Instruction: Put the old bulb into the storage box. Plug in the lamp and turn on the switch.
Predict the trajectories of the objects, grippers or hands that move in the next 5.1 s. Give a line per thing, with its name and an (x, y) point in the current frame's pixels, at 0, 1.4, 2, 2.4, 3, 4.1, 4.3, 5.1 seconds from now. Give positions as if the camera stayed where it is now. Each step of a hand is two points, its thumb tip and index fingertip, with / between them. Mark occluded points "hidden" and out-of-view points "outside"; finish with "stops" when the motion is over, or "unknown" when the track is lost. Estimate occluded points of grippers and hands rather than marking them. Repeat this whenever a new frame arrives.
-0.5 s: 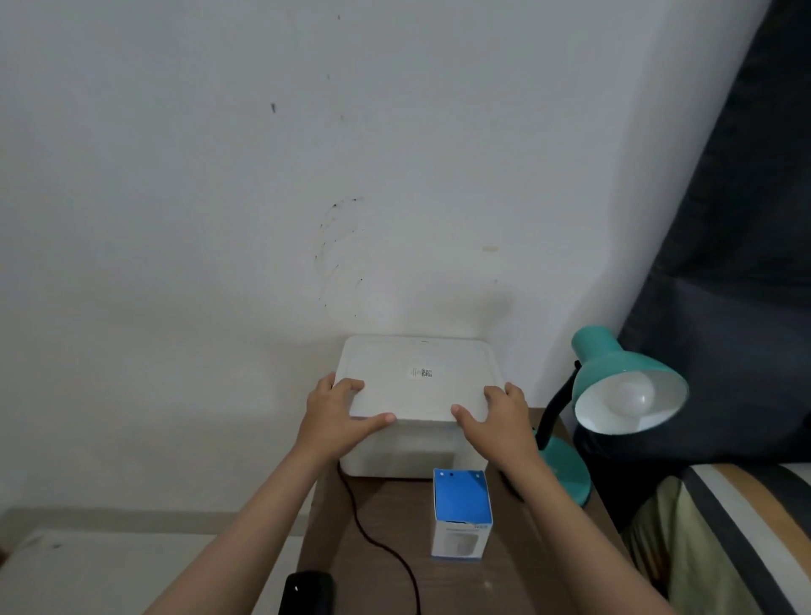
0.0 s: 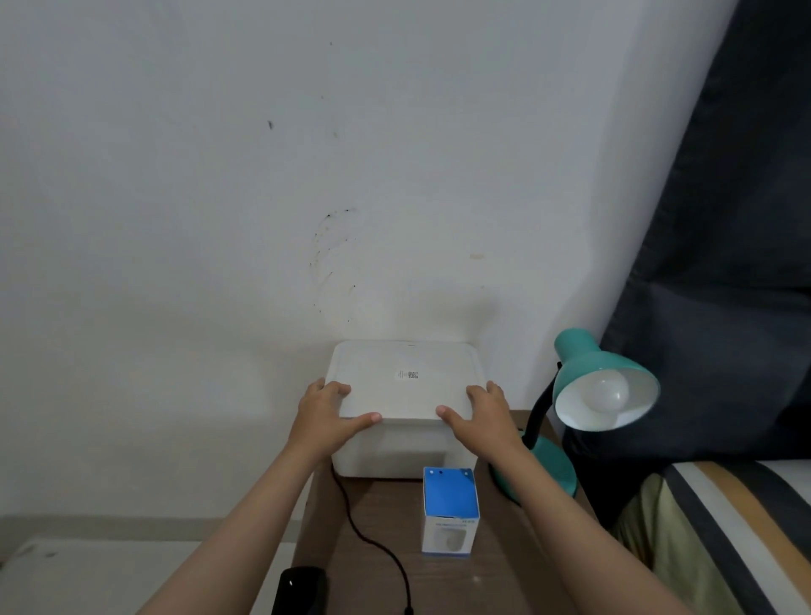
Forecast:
black lamp plug with cord: (408, 611) outside outside outside (299, 591) stops
left hand: (379, 416)/(348, 388) outside outside outside outside outside outside (542, 551)/(528, 498)
right hand: (437, 406)/(466, 394) outside outside/(362, 599) (344, 609)/(350, 592) (288, 594)/(296, 590) (292, 601)/(300, 583) outside (554, 520)/(558, 487)

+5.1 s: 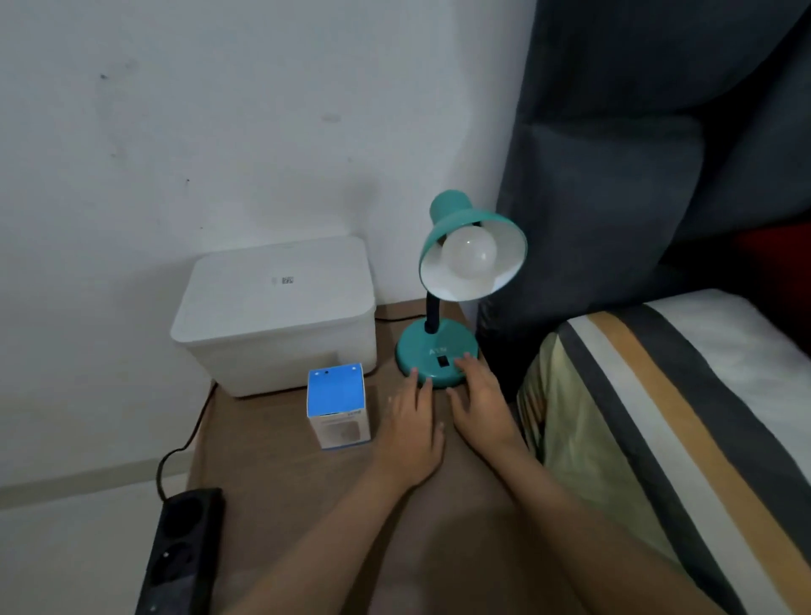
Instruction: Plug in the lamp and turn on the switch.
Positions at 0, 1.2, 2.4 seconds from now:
left hand: (439, 422)/(426, 378) (438, 406)/(419, 364) (432, 407)/(420, 366)

